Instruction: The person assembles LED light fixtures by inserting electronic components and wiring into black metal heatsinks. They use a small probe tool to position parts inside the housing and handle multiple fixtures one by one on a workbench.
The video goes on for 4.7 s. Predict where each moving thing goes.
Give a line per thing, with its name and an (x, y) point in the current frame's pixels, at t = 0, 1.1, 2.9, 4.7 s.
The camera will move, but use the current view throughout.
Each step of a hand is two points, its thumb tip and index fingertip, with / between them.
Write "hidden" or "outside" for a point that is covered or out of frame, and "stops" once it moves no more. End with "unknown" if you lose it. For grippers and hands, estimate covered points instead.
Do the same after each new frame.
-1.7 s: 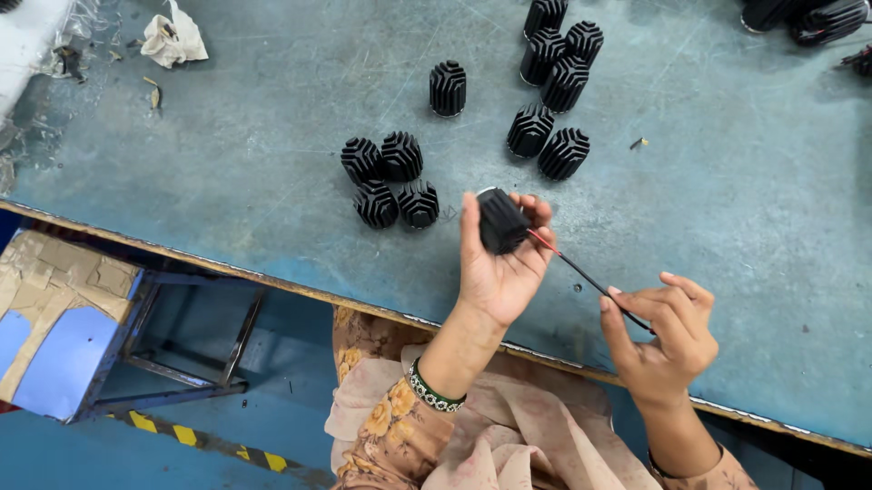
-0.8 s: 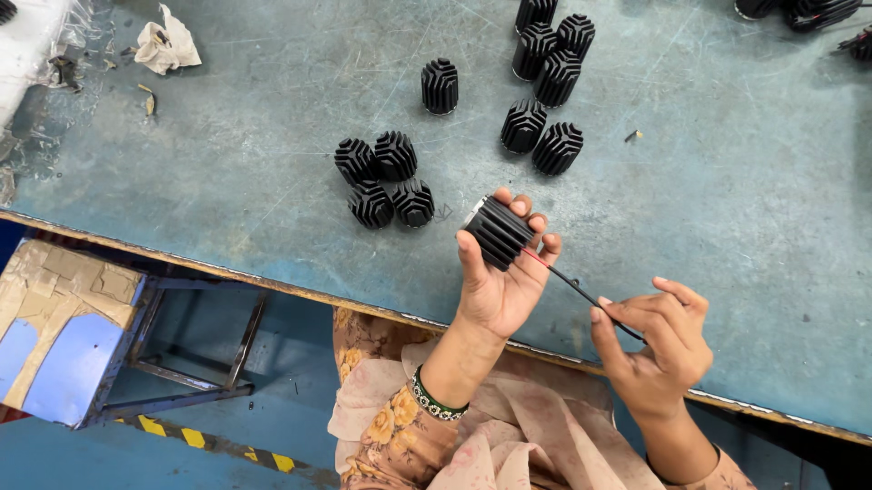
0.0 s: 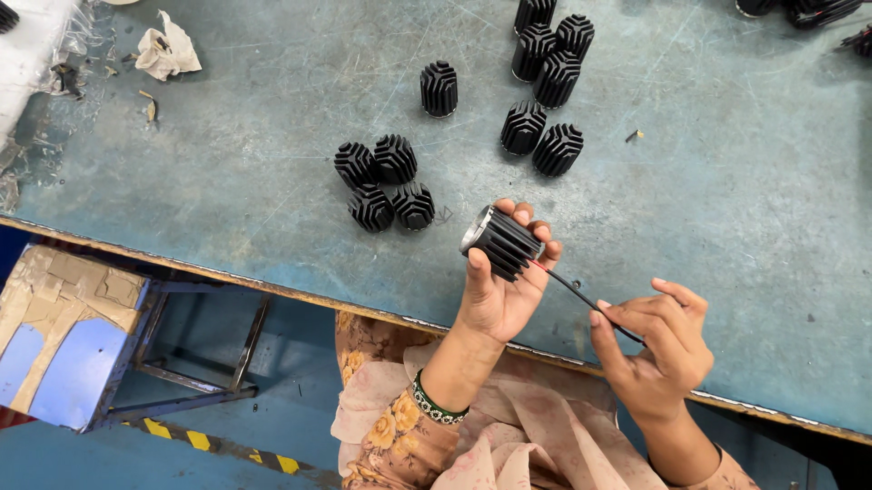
black finned heatsink housing: (501, 244) (564, 274) hidden hidden
left hand: (469, 264)/(507, 209) (581, 303)/(587, 249) (608, 296)/(611, 269) (569, 297)/(575, 282)
right hand: (598, 306)/(610, 315) (638, 321)/(648, 271) unknown

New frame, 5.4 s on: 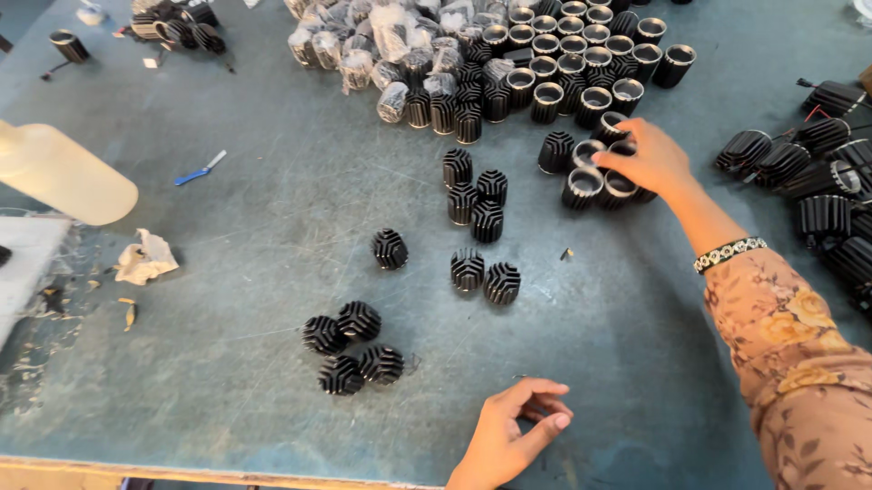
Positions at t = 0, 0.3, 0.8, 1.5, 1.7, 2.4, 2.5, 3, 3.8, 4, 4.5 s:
black heatsink with silver rim: (612, 131) (571, 166) (578, 161) stops
black heatsink with silver rim: (587, 158) (549, 198) stops
black heatsink with silver rim: (621, 154) (588, 195) stops
black heatsink with silver rim: (582, 188) (559, 228) stops
black heatsink with silver rim: (616, 191) (595, 233) stops
black heatsink with silver rim: (646, 189) (621, 213) stops
small wire scrap: (565, 253) hidden hidden hidden hidden hidden hidden hidden hidden hidden (586, 312)
left hand: (563, 420)/(562, 391) (567, 432)/(565, 402) (566, 442)/(566, 413) (572, 422)/(575, 404) (558, 385)/(558, 369) (550, 243)/(532, 194) (554, 241)/(530, 197) (526, 237)/(520, 230) (574, 255)/(573, 254) (570, 245)/(569, 248) (581, 311)/(580, 310)
right hand: (598, 159)/(617, 131) (570, 180)/(576, 167) (706, 139)/(663, 129) (707, 452)/(715, 441) (711, 454)/(720, 451) (735, 453)/(744, 453) (726, 440)/(736, 442) (714, 451)/(719, 452) (709, 448)/(715, 448) stops

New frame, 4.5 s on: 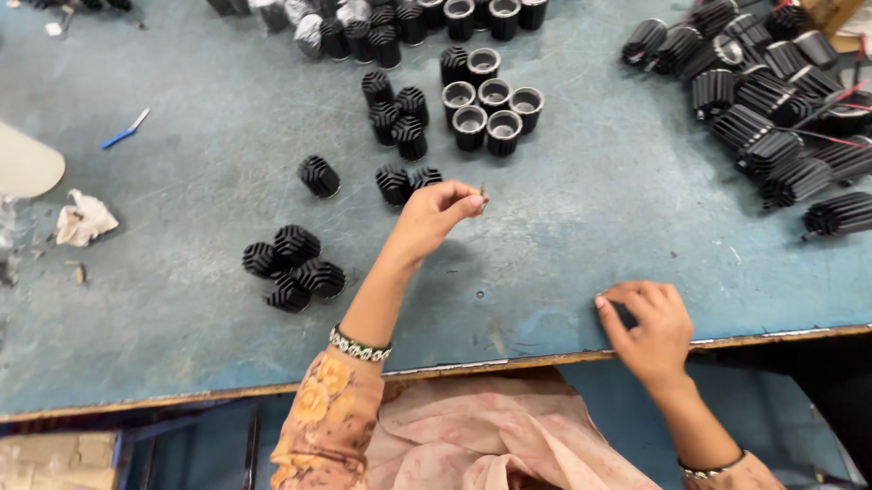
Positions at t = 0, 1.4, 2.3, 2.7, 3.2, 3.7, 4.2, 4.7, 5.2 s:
small wire scrap: (482, 199) (442, 254) (445, 261) (439, 254) (447, 253) (468, 230) (440, 268) (437, 280) (440, 277)
left hand: (479, 199)/(482, 202) (428, 250)/(446, 258) (438, 260)/(448, 264) (437, 256)/(454, 253) (438, 258)/(458, 248) (401, 267)/(427, 255) (436, 278)/(426, 262) (444, 289)/(422, 280) (432, 280)/(425, 267)
right hand: (602, 296)/(606, 294) (449, 255)/(446, 247) (445, 267)/(437, 251) (445, 259)/(434, 252) (449, 252)/(442, 247) (473, 228)/(469, 218) (447, 266)/(442, 260) (446, 274)/(438, 266) (609, 201)/(581, 221)

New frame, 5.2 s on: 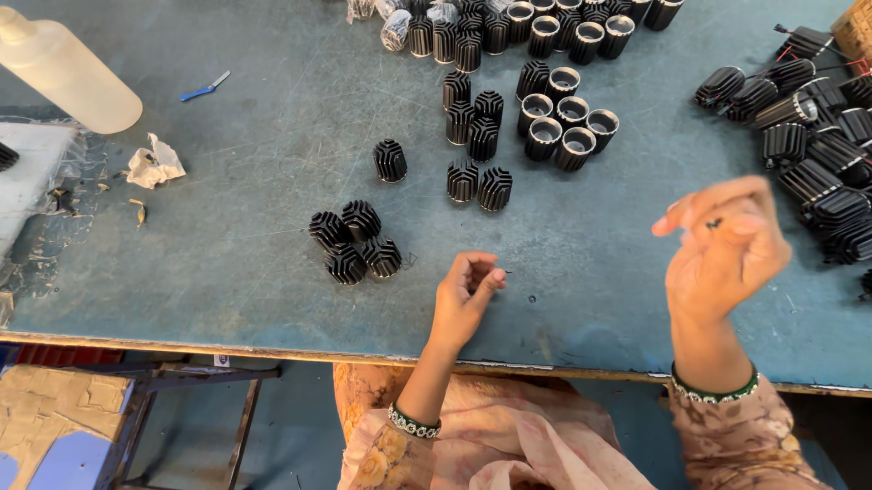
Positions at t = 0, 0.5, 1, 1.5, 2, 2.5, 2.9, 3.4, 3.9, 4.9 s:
small wire scrap: (505, 272) (507, 277) hidden hidden hidden (504, 293) (505, 298) (517, 295) (528, 293) hidden
left hand: (499, 273)/(491, 260) (504, 282)/(499, 272) (509, 284)/(506, 274) (509, 284)/(510, 282) (506, 280)/(503, 276) (498, 277)/(495, 291) (505, 280)/(498, 287) (499, 274)/(498, 280) (496, 272)/(493, 264) (509, 271)/(508, 266)
right hand: (736, 212)/(692, 230) (733, 91)/(737, 104) (646, 110)/(648, 109) (502, 321)/(506, 279) (516, 306)/(511, 292) (513, 307)/(507, 296) (510, 307)/(516, 300) (539, 282)/(540, 283) (542, 294)/(542, 284) (571, 272)/(562, 269)

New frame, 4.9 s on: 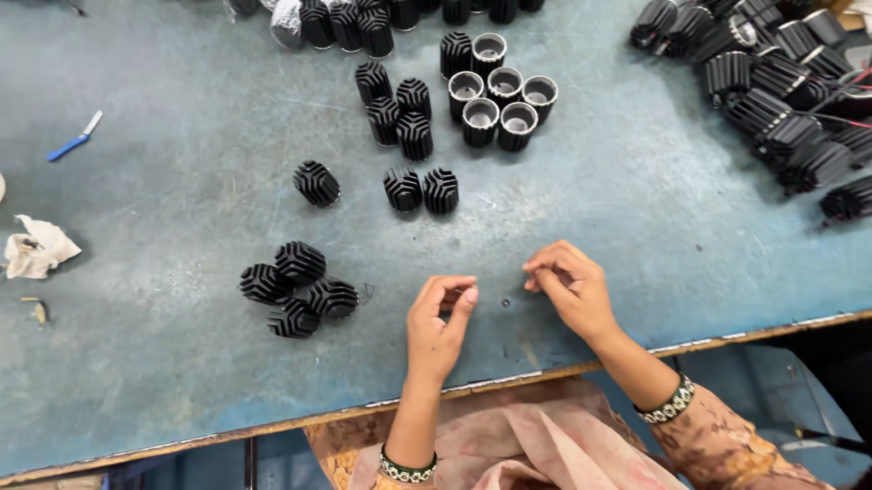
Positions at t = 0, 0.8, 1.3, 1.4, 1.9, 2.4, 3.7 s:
left hand: (473, 291)/(472, 282) (465, 292)/(464, 284) (461, 297)/(462, 286) (460, 299)/(461, 289) (461, 306)/(460, 296) (530, 349)/(474, 303) outside
right hand: (540, 270)/(530, 269) (533, 273)/(526, 270) (530, 284)/(522, 275) (533, 281)/(524, 271) (609, 282)/(594, 288) (693, 316)/(671, 319) (646, 357)/(557, 312)

